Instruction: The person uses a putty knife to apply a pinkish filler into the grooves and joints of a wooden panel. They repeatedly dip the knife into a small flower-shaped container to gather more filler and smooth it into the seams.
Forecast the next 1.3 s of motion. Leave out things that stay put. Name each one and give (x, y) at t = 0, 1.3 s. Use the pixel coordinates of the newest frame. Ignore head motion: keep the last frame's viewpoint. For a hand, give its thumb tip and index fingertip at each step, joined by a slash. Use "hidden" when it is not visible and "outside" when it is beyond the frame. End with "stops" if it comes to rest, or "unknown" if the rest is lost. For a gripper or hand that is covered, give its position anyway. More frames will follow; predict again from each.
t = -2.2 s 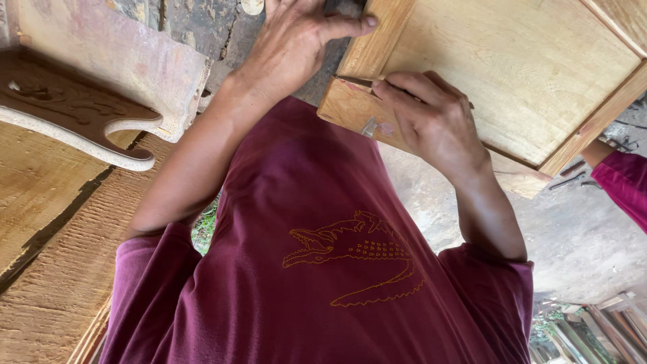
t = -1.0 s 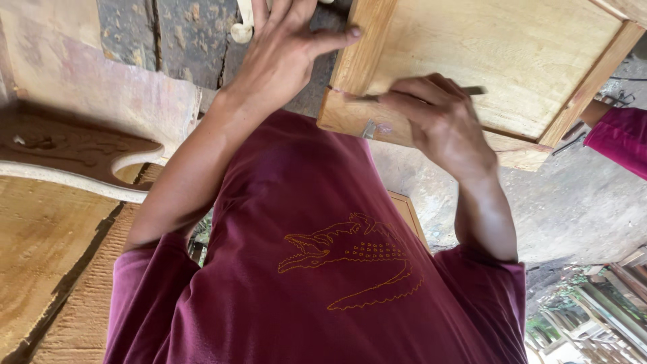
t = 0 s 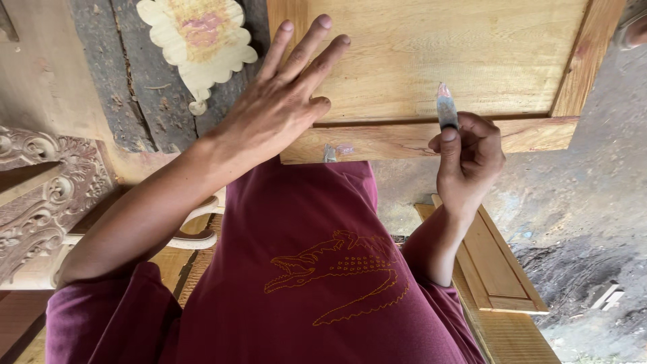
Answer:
left hand: (307, 104)/(304, 113) (303, 95)/(310, 85)
right hand: (450, 127)/(459, 120) (435, 121)/(448, 106)

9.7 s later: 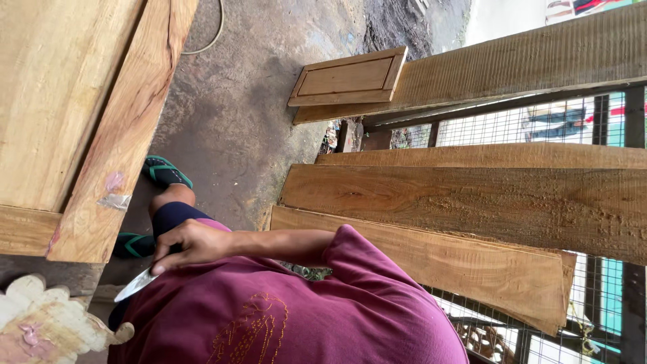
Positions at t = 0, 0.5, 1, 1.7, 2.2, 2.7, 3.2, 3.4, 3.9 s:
metal putty knife: (142, 281) (149, 248) (157, 239) (156, 231) (129, 252) (86, 257) (125, 217) (117, 215) (136, 143)
flower-shaped wooden filler palette: (56, 305) (59, 270) (38, 281) (26, 283) (34, 279) (38, 280) (14, 261) (13, 254) outside
right hand: (159, 274)/(154, 267) (164, 246)/(155, 240) (166, 235)/(161, 236) (178, 225)/(165, 226) (153, 245)/(147, 237) (131, 242)/(116, 242) (155, 218)/(142, 211) (155, 214)/(143, 206) (169, 150)/(167, 138)

